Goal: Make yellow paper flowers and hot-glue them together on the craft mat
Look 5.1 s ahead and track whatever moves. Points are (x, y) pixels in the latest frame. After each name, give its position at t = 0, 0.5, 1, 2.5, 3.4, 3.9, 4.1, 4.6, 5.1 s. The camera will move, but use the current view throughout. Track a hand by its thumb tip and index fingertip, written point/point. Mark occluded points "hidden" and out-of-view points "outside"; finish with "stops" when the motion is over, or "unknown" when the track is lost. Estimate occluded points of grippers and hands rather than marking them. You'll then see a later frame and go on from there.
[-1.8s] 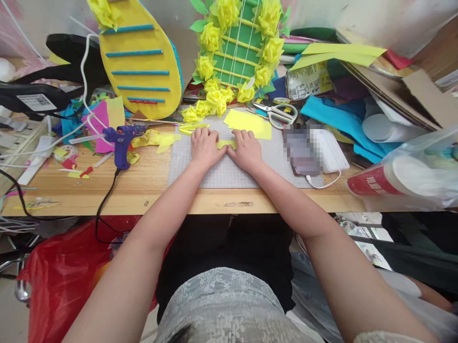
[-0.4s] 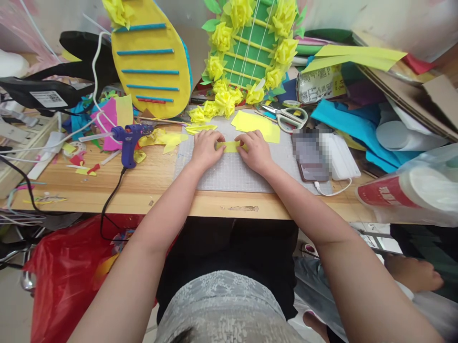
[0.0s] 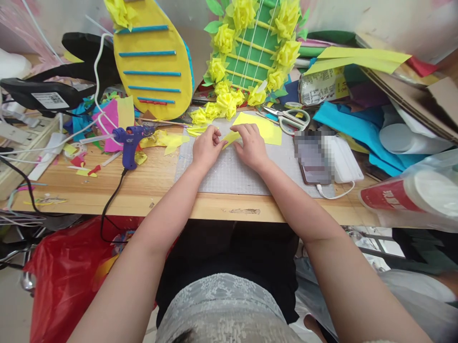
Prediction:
small folded yellow paper piece: (231, 138) (232, 143) (231, 138) (231, 137) (232, 137) (229, 131) stops
left hand: (225, 142)/(221, 137) (224, 142)/(222, 131) (224, 148)/(226, 148) (227, 147)/(228, 148) (228, 149)/(228, 144) (225, 149)/(229, 136) (223, 146)/(226, 140) (229, 143)/(231, 145) (224, 142)/(228, 138)
right hand: (236, 142)/(229, 132) (242, 143)/(232, 144) (239, 145)/(229, 146) (235, 146)/(234, 147) (246, 145)/(240, 141) (242, 149)/(232, 139) (240, 149)/(231, 139) (235, 147)/(232, 139) (234, 144)/(231, 138)

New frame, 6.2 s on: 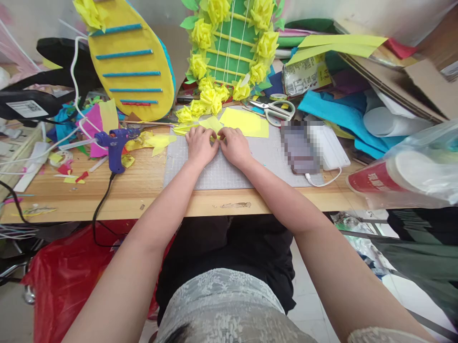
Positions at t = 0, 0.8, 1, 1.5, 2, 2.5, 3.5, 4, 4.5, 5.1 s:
left hand: (216, 139)/(215, 140) (206, 143)/(216, 140) (204, 143)/(212, 136) (211, 139)/(215, 133) (204, 142)/(210, 124) (216, 137)/(218, 123) (210, 144)/(209, 120) (210, 145)/(211, 123) (210, 145)/(211, 130) (210, 145)/(215, 139)
right hand: (223, 140)/(217, 137) (228, 146)/(218, 137) (226, 147)/(218, 135) (224, 144)/(216, 135) (230, 140)/(221, 135) (226, 142)/(217, 127) (228, 143)/(217, 139) (223, 142)/(221, 135) (224, 142)/(222, 138) (224, 141)/(223, 140)

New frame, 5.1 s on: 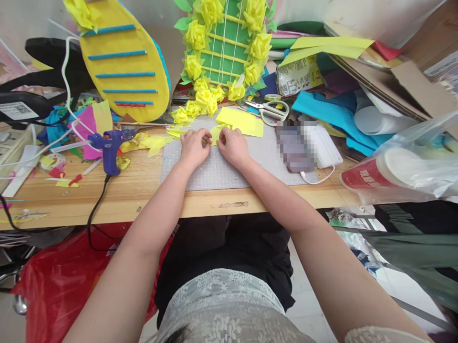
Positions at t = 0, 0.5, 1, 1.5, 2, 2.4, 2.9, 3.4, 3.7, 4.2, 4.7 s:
small folded yellow paper piece: (215, 134) (215, 134) (215, 133) (216, 135) (214, 137) (215, 137) (213, 145) (216, 134) stops
left hand: (206, 145)/(212, 139) (210, 142)/(211, 139) (213, 143)/(214, 143) (216, 143)/(214, 143) (200, 142)/(210, 138) (201, 142)/(209, 136) (196, 147)/(209, 137) (209, 147)/(213, 125) (211, 143)/(211, 126) (210, 145)/(214, 139) (217, 142)/(216, 135)
right hand: (221, 141)/(219, 140) (221, 141)/(219, 140) (218, 141)/(219, 140) (227, 143)/(221, 137) (228, 142)/(221, 137) (230, 142)/(223, 135) (231, 144)/(223, 133) (234, 142)/(224, 129) (223, 148)/(215, 137) (228, 145)/(218, 142) (220, 144)/(218, 135)

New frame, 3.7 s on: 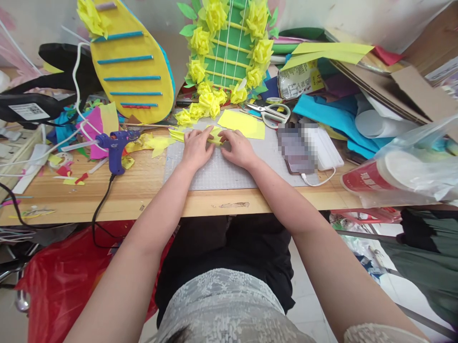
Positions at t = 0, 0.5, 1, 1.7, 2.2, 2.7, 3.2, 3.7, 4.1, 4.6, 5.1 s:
left hand: (213, 145)/(214, 128) (212, 147)/(216, 140) (219, 143)/(218, 136) (212, 143)/(213, 133) (212, 144)/(215, 137) (216, 143)/(216, 144) (210, 147)/(216, 144) (197, 144)/(204, 132) (201, 141)/(206, 134) (203, 146)/(208, 132) (207, 144)/(211, 138)

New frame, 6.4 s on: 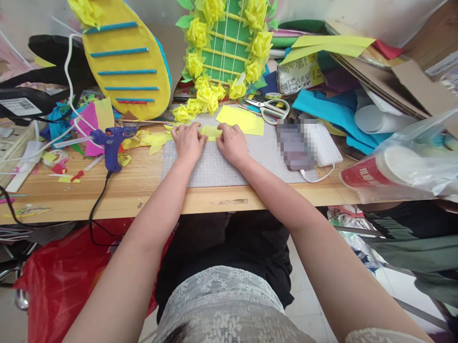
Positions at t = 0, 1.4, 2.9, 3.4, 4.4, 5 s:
small folded yellow paper piece: (210, 132) (211, 133) (221, 136) (217, 135) (219, 138) (220, 144)
left hand: (203, 135)/(202, 127) (202, 140)/(210, 140) (217, 134)/(225, 128) (209, 138)/(214, 134) (213, 139)/(219, 130) (216, 147)/(222, 139)
right hand: (220, 138)/(217, 131) (221, 139)/(216, 138) (237, 132)/(233, 127) (225, 138)/(223, 132) (225, 140)/(219, 134) (225, 144)/(221, 142)

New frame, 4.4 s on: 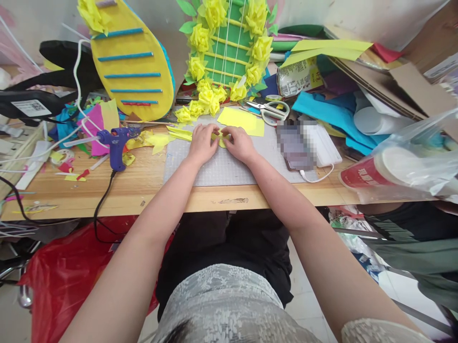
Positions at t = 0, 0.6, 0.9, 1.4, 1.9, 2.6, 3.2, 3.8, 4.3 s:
left hand: (215, 139)/(220, 131) (217, 147)/(223, 139) (218, 147)/(221, 144) (219, 147)/(220, 147) (216, 146)/(217, 137) (213, 145)/(216, 136) (207, 141)/(211, 133) (212, 142)/(217, 137) (214, 145)/(217, 137)
right hand: (226, 140)/(220, 134) (226, 144)/(222, 142) (231, 145)/(225, 144) (231, 146)/(225, 143) (229, 146)/(225, 141) (222, 146)/(220, 143) stops

